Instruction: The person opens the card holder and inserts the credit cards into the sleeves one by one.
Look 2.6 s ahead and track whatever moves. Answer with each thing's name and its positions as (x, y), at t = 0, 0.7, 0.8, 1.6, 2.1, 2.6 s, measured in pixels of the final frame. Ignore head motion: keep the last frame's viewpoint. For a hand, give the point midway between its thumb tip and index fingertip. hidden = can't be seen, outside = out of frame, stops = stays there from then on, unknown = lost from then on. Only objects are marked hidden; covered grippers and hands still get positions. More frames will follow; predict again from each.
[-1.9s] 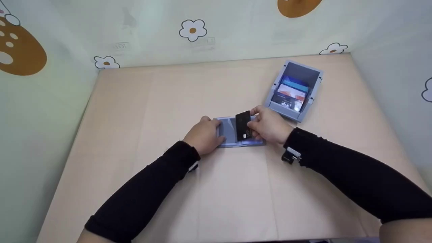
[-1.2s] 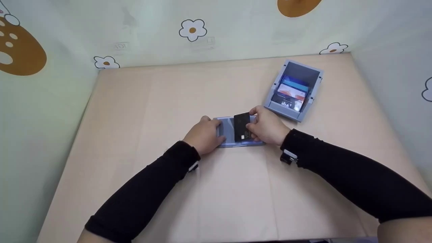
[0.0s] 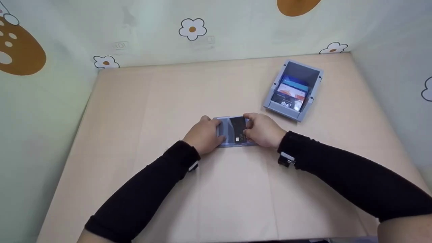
black chip credit card: (238, 130) (232, 130) (230, 130) stops
right hand: (241, 126) (236, 134) (236, 135) (233, 136) (231, 138) (236, 132)

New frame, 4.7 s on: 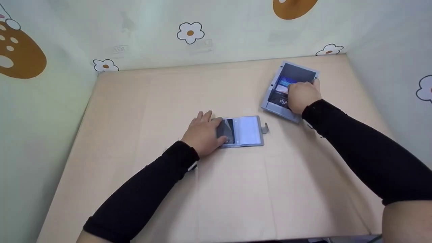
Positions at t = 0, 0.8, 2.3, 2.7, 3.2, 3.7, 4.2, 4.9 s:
black VIP card: (281, 100) (281, 100) (243, 109) (238, 112) (230, 118) (226, 124) (227, 127) (229, 130)
left hand: (222, 130) (222, 130) (230, 111) (228, 108) (223, 111) (220, 117) (222, 121) (224, 123)
right hand: (290, 98) (286, 101) (247, 109) (243, 116) (247, 120) (250, 129) (251, 132) unknown

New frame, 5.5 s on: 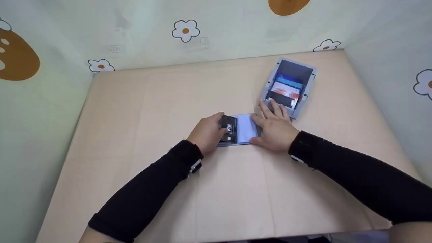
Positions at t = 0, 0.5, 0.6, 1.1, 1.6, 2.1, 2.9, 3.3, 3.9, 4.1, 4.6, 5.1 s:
black VIP card: (228, 129) (230, 128) (230, 128) (232, 129) (234, 127) (239, 127) (242, 128) stops
left hand: (223, 123) (224, 121) (224, 122) (226, 123) (228, 124) (230, 125) (234, 129) (238, 133) (242, 133) stops

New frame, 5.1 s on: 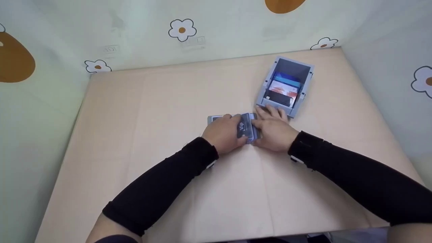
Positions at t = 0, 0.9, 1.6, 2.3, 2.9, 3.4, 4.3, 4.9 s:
black VIP card: (242, 127) (237, 119) (228, 126) hidden hidden hidden hidden hidden
black chip credit card: (279, 99) (279, 99) (279, 99) (279, 99) (279, 99) (279, 99) (270, 96) (271, 96)
left hand: (242, 129) (239, 129) (222, 126) (215, 129) (216, 132) stops
right hand: (248, 135) (247, 135) (247, 136) (248, 135) (251, 121) (273, 94) (280, 100) (278, 96)

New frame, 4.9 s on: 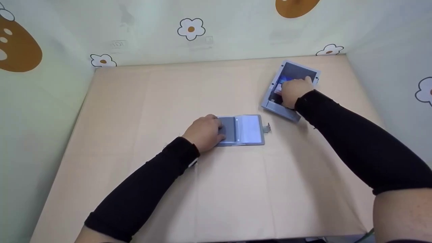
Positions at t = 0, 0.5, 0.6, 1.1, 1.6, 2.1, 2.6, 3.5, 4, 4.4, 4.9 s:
black chip credit card: (277, 99) (277, 98) (277, 98) (278, 96) (279, 94) (280, 94) (287, 84) (246, 126) stops
right hand: (283, 100) (284, 98) (284, 97) (283, 98) (284, 96) (284, 93) (290, 82) (246, 119) stops

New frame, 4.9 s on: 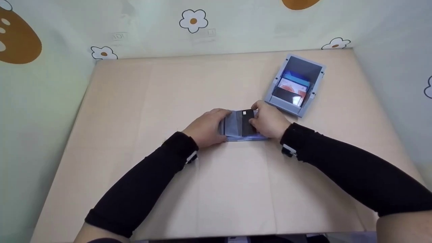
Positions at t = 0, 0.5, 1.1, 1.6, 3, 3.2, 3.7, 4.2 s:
black chip credit card: (246, 123) (245, 122) (243, 122) (241, 122) (235, 122) stops
left hand: (227, 127) (225, 125) (227, 126) (227, 123) (223, 113) stops
right hand: (249, 117) (250, 116) (248, 117) (246, 119) (240, 122) (241, 122) (243, 120) (252, 118)

